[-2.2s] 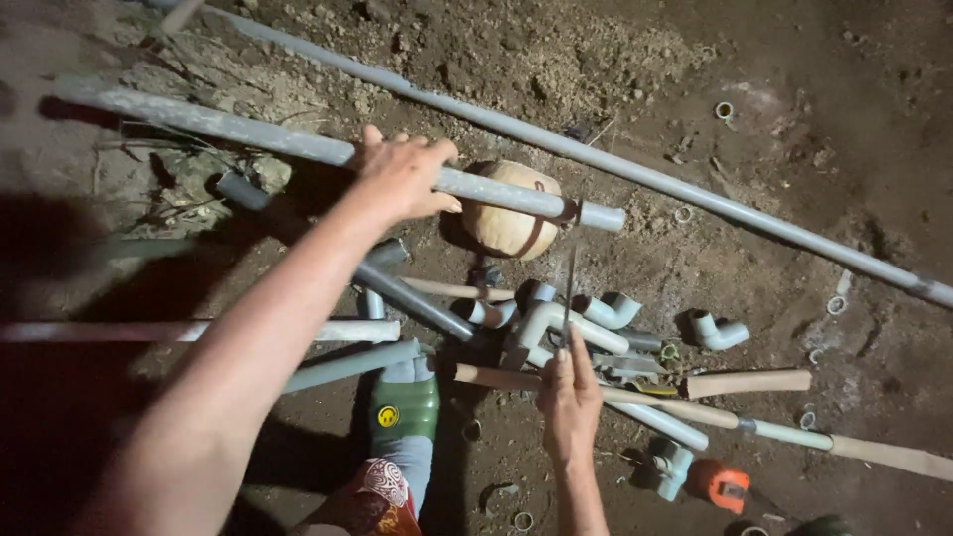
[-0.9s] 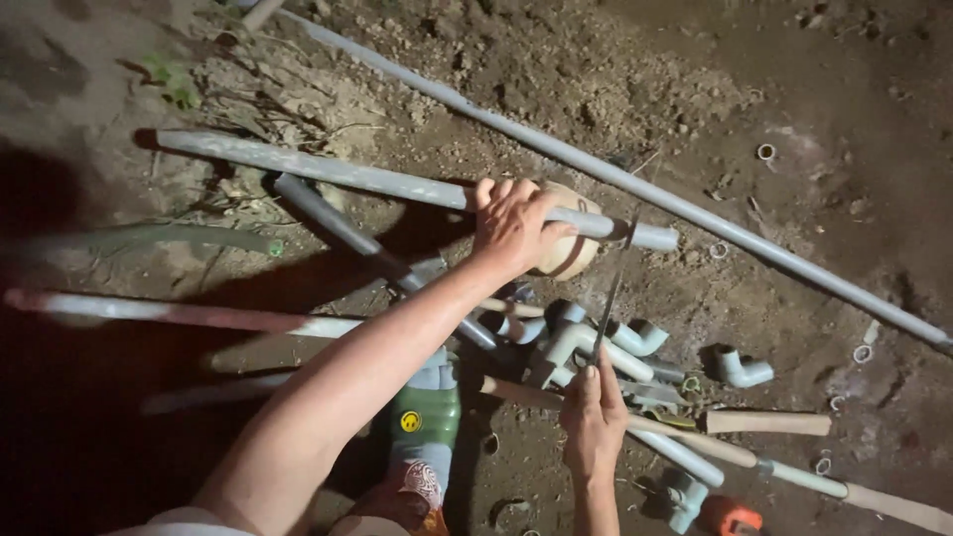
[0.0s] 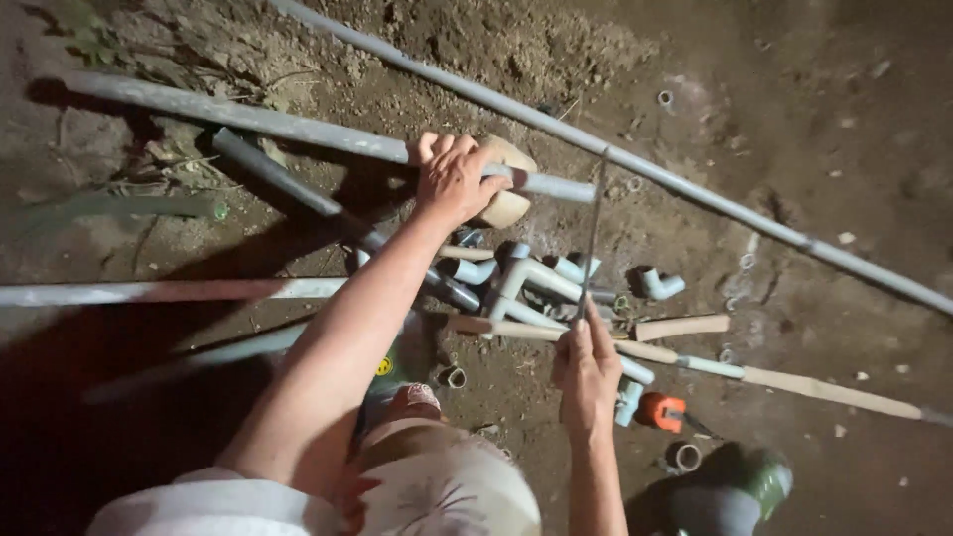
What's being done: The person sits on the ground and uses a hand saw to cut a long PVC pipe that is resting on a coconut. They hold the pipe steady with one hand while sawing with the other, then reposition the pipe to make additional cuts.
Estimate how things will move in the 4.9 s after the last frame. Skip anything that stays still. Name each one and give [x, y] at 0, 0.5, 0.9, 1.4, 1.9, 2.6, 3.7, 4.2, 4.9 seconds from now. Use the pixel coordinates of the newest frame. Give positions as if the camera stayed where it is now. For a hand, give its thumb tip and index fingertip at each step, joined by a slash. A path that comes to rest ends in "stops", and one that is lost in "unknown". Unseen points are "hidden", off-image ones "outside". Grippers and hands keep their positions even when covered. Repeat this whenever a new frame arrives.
gray PVC pipe with whitish stains: [331, 136] [376, 167] [408, 158] [345, 161] [327, 158] [344, 166] [361, 165] [349, 156] [342, 163]
hand saw blade: [593, 238] [483, 251] [391, 306] [345, 333] [548, 252] [549, 203] [552, 210] [556, 207] [547, 258]
left hand: [508, 178]/[491, 165] [517, 205]/[498, 191] [518, 196]/[497, 180] [512, 201]/[490, 179] [498, 199]/[482, 176] [496, 205]/[477, 183] [507, 203]/[481, 177] stops
right hand: [581, 328]/[582, 299] [558, 465]/[579, 392] outside [859, 522]/[861, 501] [542, 332]/[540, 309] [541, 260]/[546, 244] [544, 279]/[549, 263] [549, 273]/[552, 255] [539, 325]/[541, 304]

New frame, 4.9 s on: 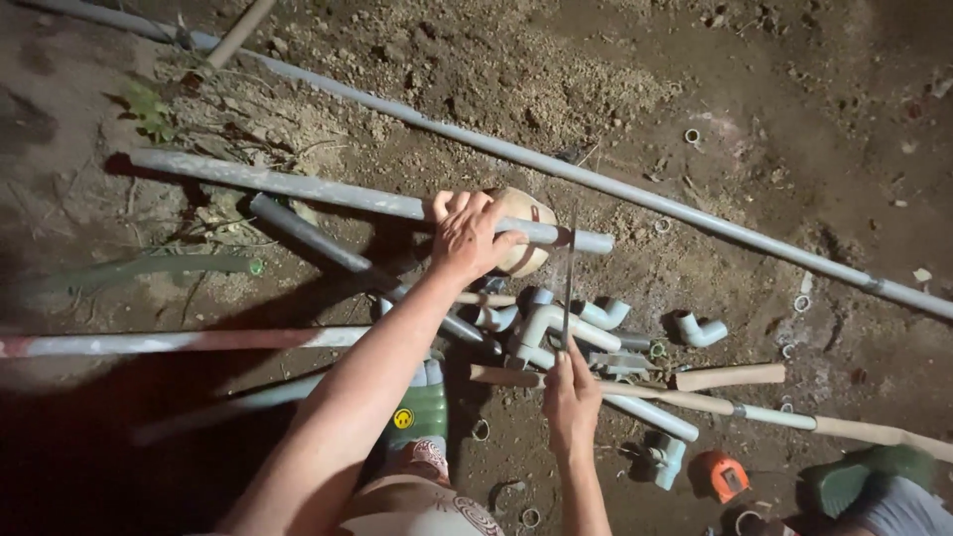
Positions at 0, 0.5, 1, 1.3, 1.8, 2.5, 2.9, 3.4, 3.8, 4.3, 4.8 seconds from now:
hand saw blade: [569, 283] [570, 268] [570, 259] [577, 230] [576, 254] [578, 208] [574, 276] [577, 249] [576, 210] [577, 219] [573, 269]
right hand: [563, 349]/[564, 329] [568, 335]/[571, 315] [564, 335]/[570, 314] [574, 297]/[578, 279] [569, 329]/[573, 310] [572, 278]/[579, 262] [567, 346]/[572, 324] [573, 323]/[576, 308] [570, 278]/[576, 263] [568, 283]/[576, 266] [568, 336]/[575, 312]

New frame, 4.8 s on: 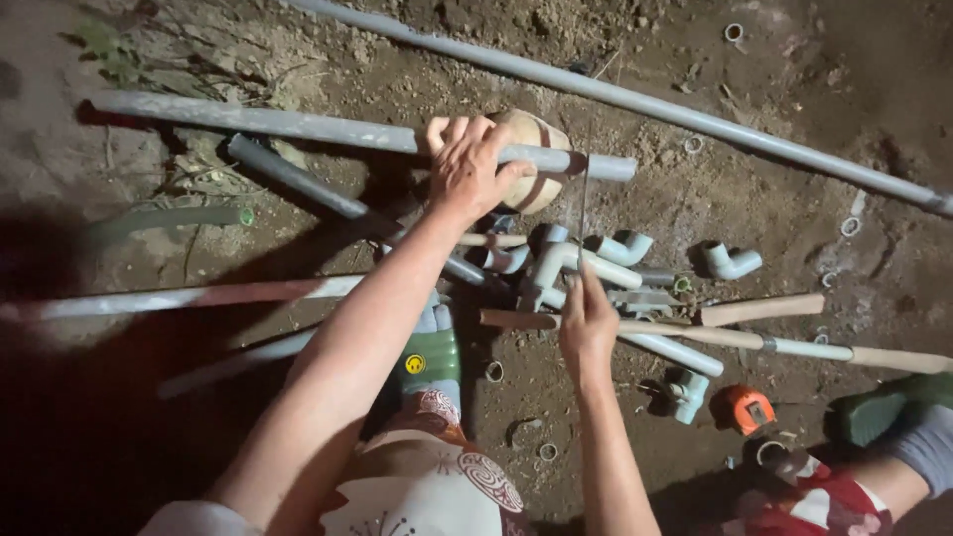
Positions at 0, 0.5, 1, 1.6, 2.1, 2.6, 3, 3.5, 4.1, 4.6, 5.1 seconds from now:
hand saw blade: [584, 204] [584, 218] [581, 220] [577, 224] [580, 185] [588, 158] [589, 149] [585, 189] [587, 170] [586, 190] [582, 207]
right hand: [578, 279]/[586, 252] [579, 294]/[585, 272] [575, 294]/[581, 273] [572, 290]/[580, 267] [567, 266]/[577, 243] [569, 236]/[580, 211] [570, 225]/[582, 204] [562, 266]/[576, 247] [566, 242]/[579, 219] [568, 264]/[578, 244] [565, 279]/[575, 254]

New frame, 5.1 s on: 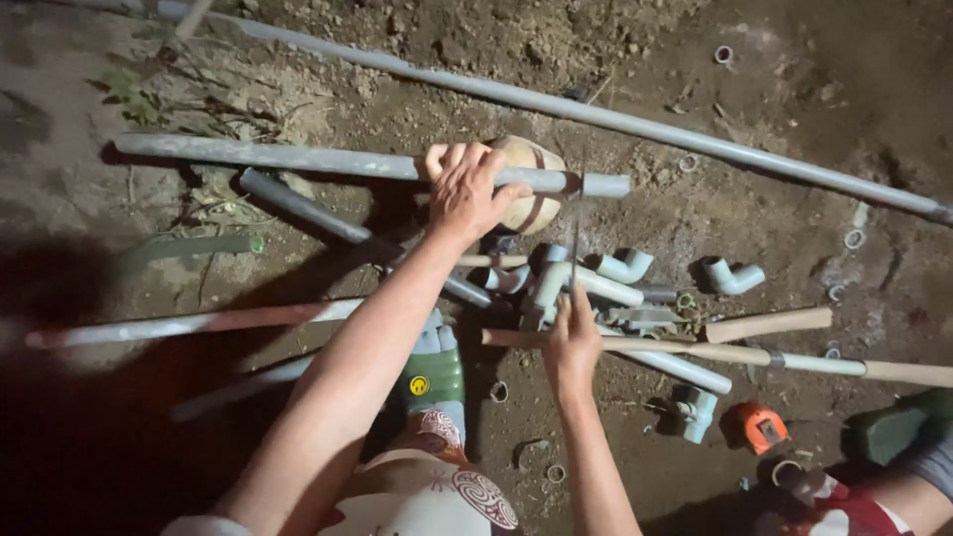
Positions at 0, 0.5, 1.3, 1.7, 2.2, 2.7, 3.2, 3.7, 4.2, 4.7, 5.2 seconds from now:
hand saw blade: [578, 226] [582, 248] [582, 192] [581, 248] [557, 275] [557, 275] [575, 257] [579, 220] [581, 178] [576, 196] [580, 201]
left hand: [529, 193]/[500, 171] [530, 196]/[502, 175] [530, 193]/[500, 172] [528, 191]/[502, 172] [525, 189]/[505, 149] [525, 186]/[504, 150] [530, 195]/[499, 173] stops
right hand: [564, 297]/[575, 271] [568, 311]/[578, 289] [570, 267]/[581, 244] [569, 309]/[582, 285] [588, 236]/[536, 178] [487, 438]/[472, 406] [566, 325]/[598, 290] [580, 298]/[579, 276] [578, 256]/[580, 236] [570, 274]/[575, 254] [573, 273]/[577, 251]

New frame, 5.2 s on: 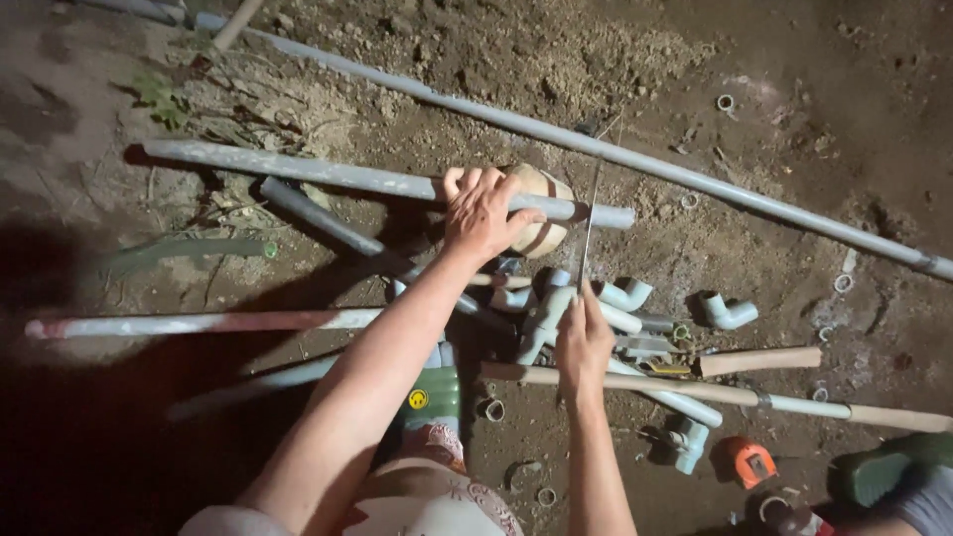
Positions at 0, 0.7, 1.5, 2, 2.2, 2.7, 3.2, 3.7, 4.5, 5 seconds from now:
hand saw blade: [590, 228] [599, 189] [587, 235] [582, 237] [589, 210] [590, 219] [587, 229] [584, 239] [594, 205] [584, 263]
left hand: [541, 216]/[510, 196] [542, 217]/[515, 194] [540, 214]/[511, 193] [538, 216]/[510, 195] [540, 216]/[513, 194] [538, 216]/[514, 194] [540, 214]/[514, 192] [538, 212]/[511, 191] [539, 214]/[514, 191] [542, 212]/[515, 171]
right hand: [576, 296]/[581, 274] [586, 254]/[593, 236] [571, 307]/[575, 287] [570, 302]/[575, 281] [574, 282]/[583, 261] [575, 294]/[580, 274] [573, 296]/[579, 276] [571, 307]/[579, 287] [578, 284]/[583, 261] [574, 341]/[578, 314]

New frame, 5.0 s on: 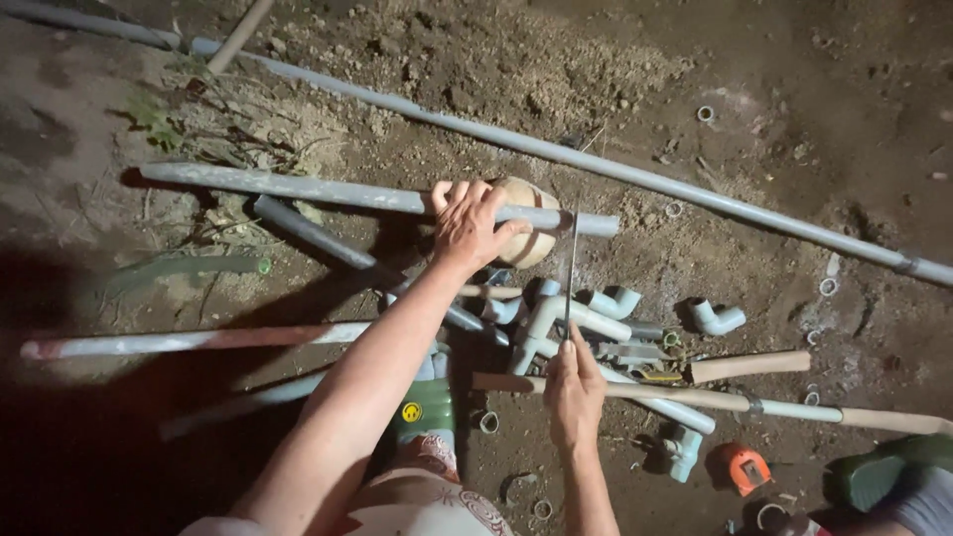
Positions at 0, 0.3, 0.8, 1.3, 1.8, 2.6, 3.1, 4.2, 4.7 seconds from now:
gray PVC pipe with whitish stains: [380, 198] [384, 193] [383, 195] [386, 195] [380, 195] [379, 200] [380, 203] [384, 208] [405, 196]
hand saw blade: [572, 271] [580, 232] [576, 262] [575, 254] [576, 239] [574, 236] [569, 255] [576, 218] [581, 278]
left hand: [533, 225]/[506, 187] [530, 227]/[506, 206] [529, 228]/[506, 207] [529, 223]/[505, 201] [529, 226]/[504, 205] [525, 230]/[503, 208] [522, 228]/[498, 209] [526, 229]/[502, 201] [496, 220]/[509, 202]
right hand: [567, 349]/[570, 323] [575, 310]/[574, 293] [574, 335]/[574, 317] [568, 329]/[571, 311] [567, 319]/[572, 295] [561, 315]/[567, 293] [555, 328]/[561, 305] [566, 298]/[578, 278] [572, 354]/[575, 334]

